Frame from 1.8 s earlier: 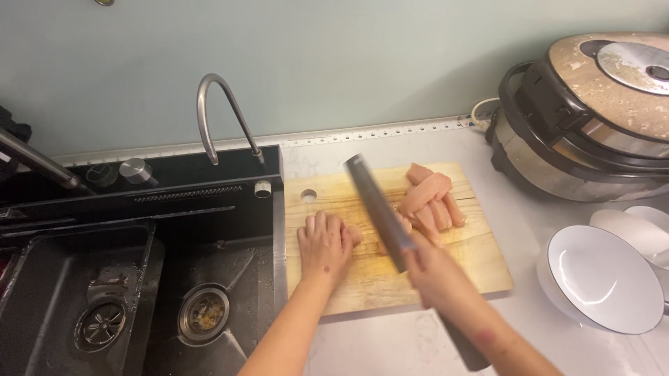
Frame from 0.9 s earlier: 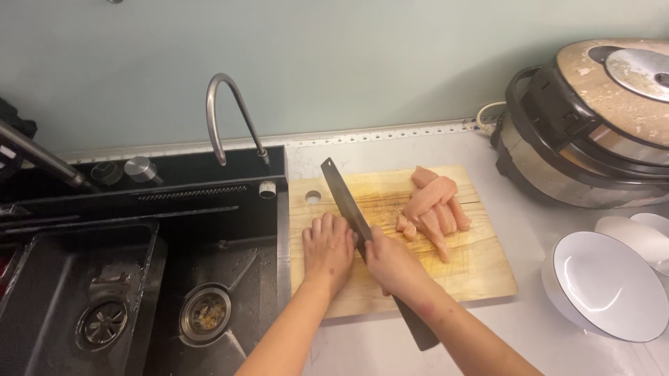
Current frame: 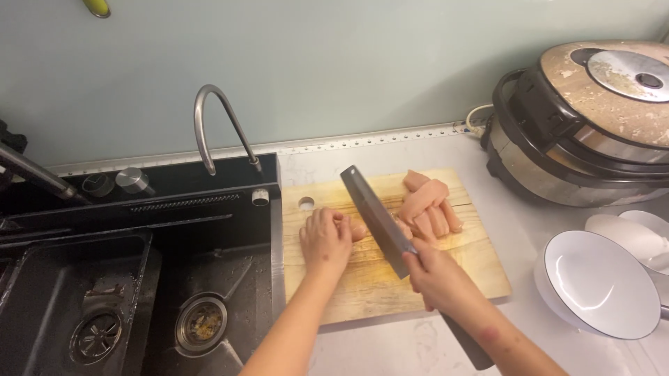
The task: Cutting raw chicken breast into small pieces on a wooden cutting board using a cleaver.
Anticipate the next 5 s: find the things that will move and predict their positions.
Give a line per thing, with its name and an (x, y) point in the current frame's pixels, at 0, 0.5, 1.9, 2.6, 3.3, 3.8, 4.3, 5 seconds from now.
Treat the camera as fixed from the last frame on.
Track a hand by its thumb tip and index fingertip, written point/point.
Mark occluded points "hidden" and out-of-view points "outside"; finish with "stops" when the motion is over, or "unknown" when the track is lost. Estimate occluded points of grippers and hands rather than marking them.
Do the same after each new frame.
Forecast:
cleaver with dark handle: (397, 249) (375, 251) (401, 251) (497, 211) (414, 247) (390, 255) (372, 233) (371, 250)
raw chicken strip: (423, 198) (423, 198) (423, 198) (428, 187) (358, 220) (326, 243) (325, 244) (318, 247)
left hand: (348, 219)/(343, 219) (349, 226)/(344, 223) (350, 230)/(342, 223) (441, 202)/(428, 192) (354, 206)/(347, 226) (353, 224)/(348, 223) (355, 224)/(350, 221) (343, 226)/(338, 224)
right hand: (403, 253)/(397, 252) (382, 258)/(390, 268) (408, 255)/(404, 256) (501, 214)/(491, 224) (420, 254)/(417, 252) (403, 271)/(407, 271) (380, 245)/(387, 245) (382, 266)/(390, 267)

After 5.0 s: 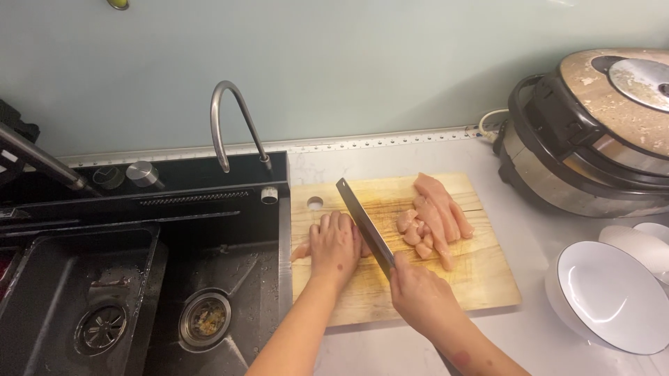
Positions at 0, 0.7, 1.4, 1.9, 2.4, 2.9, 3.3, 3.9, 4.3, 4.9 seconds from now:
cleaver with dark handle: (383, 254) (379, 256) (401, 245) (366, 256) (411, 243) (442, 237) (397, 259) (414, 243) (385, 254) (404, 235)
raw chicken strip: (329, 249) (332, 247) (340, 245) (335, 246) (332, 249) (363, 241) (364, 244) (361, 241) (357, 244) (347, 244)
left hand: (354, 228)/(350, 227) (345, 233)/(341, 234) (337, 233)/(334, 232) (341, 235)/(336, 233) (336, 249)/(325, 241) (359, 229)/(343, 227) (368, 232)/(362, 230) (356, 231)/(351, 231) (357, 235)/(351, 232) (332, 227)/(331, 229)
right hand: (393, 271)/(401, 272) (389, 266)/(396, 272) (404, 255)/(408, 244) (371, 270)/(379, 276) (418, 249)/(416, 252) (451, 248)/(443, 245) (406, 272)/(413, 282) (422, 250)/(425, 253) (396, 270)/(406, 273) (410, 242)/(415, 237)

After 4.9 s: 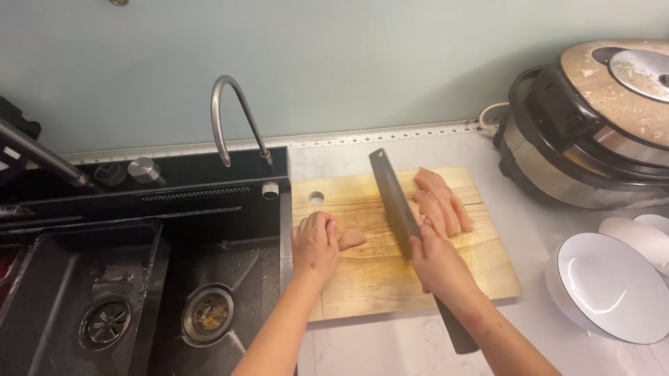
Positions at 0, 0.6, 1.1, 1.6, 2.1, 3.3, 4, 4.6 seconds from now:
cleaver with dark handle: (406, 230) (364, 248) (436, 239) (496, 225) (484, 227) (398, 251) (395, 241) (375, 238)
raw chicken strip: (348, 239) (347, 244) (372, 238) hidden hidden hidden hidden hidden
raw chicken strip: (433, 214) (433, 214) (443, 221) (452, 226) (414, 177) (368, 224) (359, 224) (348, 230)
left hand: (333, 223)/(332, 225) (347, 239)/(342, 235) (372, 243)/(370, 238) (442, 210)/(427, 197) (405, 171)/(391, 163) (359, 218)/(355, 217) (349, 221)/(345, 221) (349, 223)/(343, 221)
right hand: (412, 236)/(416, 231) (374, 261)/(382, 239) (446, 245)/(441, 253) (503, 231)/(490, 242) (490, 236)/(479, 245) (411, 272)/(420, 267) (407, 257)/(414, 254) (384, 245)/(387, 249)

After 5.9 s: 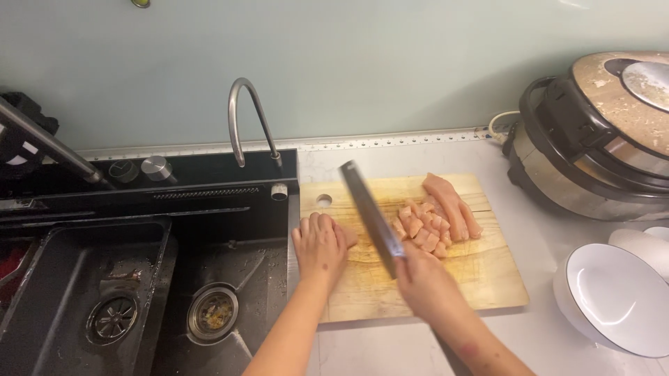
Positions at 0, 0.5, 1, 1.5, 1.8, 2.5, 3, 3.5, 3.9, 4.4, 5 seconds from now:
cleaver with dark handle: (387, 244) (357, 237) (386, 242) (358, 251) (370, 255) (511, 226) (510, 225) (411, 265) (413, 253) (380, 241) (387, 249)
raw chicken strip: (436, 206) (436, 206) (436, 206) (436, 206) (436, 206) (439, 206) (449, 197) (384, 197) (364, 234) stops
left hand: (337, 227)/(332, 227) (345, 229)/(340, 226) (329, 224)/(327, 229) (337, 233)/(331, 227) (338, 232)/(330, 228) (437, 196)/(424, 192) (454, 190)/(454, 187) (377, 184)/(372, 179) (348, 219)/(344, 221) (362, 224)/(355, 217) (347, 221)/(343, 221)
right hand: (399, 258)/(404, 255) (365, 251)/(373, 252) (395, 257)/(400, 258) (369, 267)/(376, 267) (377, 257)/(379, 263) (516, 235)/(504, 243) (512, 237)/(502, 244) (420, 272)/(416, 277) (425, 271)/(430, 273) (389, 257)/(392, 254) (400, 268)/(406, 266)

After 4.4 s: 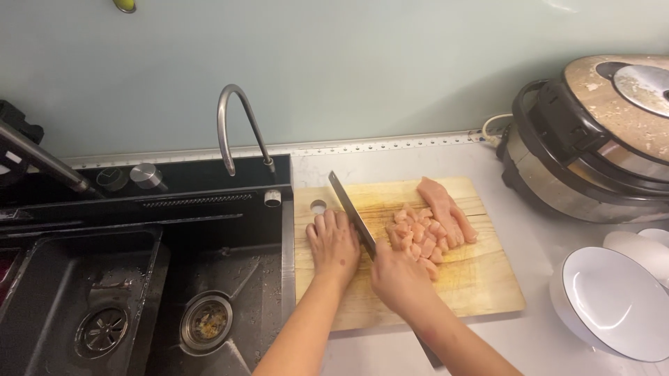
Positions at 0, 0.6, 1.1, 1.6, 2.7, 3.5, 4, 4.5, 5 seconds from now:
cleaver with dark handle: (370, 244) (376, 252) (361, 245) (363, 261) (473, 232) (485, 253) (400, 267) (434, 256) (390, 255)
raw chicken strip: (353, 238) (349, 238) (345, 238) (339, 240) (380, 226) hidden hidden hidden hidden
raw chicken strip: (439, 205) (439, 205) (439, 205) (439, 205) (439, 205) (409, 163) (341, 212) (362, 241) (344, 247)
left hand: (352, 227)/(345, 221) (337, 225)/(333, 225) (341, 226)/(336, 221) (332, 227)/(327, 227) (383, 227)/(380, 222) (402, 175)/(397, 178) (344, 198)/(350, 217) (347, 241)/(334, 237) (363, 226)/(355, 223)
right hand: (378, 260)/(382, 256) (389, 271)/(395, 269) (368, 252)/(373, 255) (372, 272)/(379, 280) (478, 242)/(470, 247) (494, 266)/(496, 259) (405, 273)/(405, 272) (445, 267)/(446, 261) (402, 273)/(410, 257)

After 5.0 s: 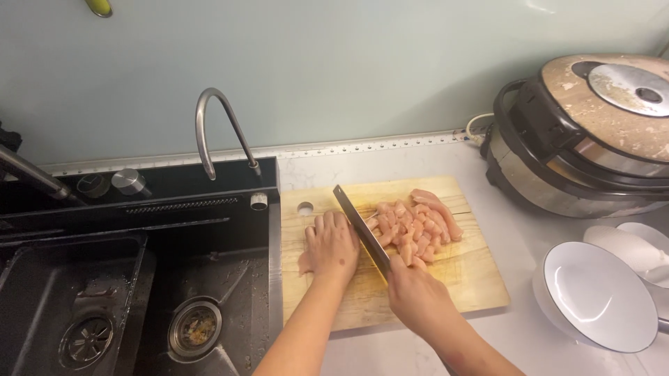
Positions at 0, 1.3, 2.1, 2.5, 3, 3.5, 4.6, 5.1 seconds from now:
cleaver with dark handle: (378, 256) (376, 255) (381, 251) (349, 264) (374, 251) (341, 267) (399, 253) (363, 254)
raw chicken strip: (332, 249) (333, 243) (323, 248) (324, 252) (314, 256) (321, 257) (347, 238) (346, 240)
left hand: (352, 227)/(343, 224) (326, 234)/(321, 235) (315, 237)/(311, 237) (318, 239)/(313, 239) (301, 238)/(299, 239) (312, 244)/(306, 240) (334, 220)/(329, 223) (342, 228)/(336, 221)
right hand: (390, 274)/(399, 257) (387, 267)/(390, 273) (386, 261)/(392, 268) (362, 281)/(370, 283) (379, 263)/(381, 267) (354, 283)/(362, 285) (407, 264)/(410, 249) (373, 273)/(380, 273)

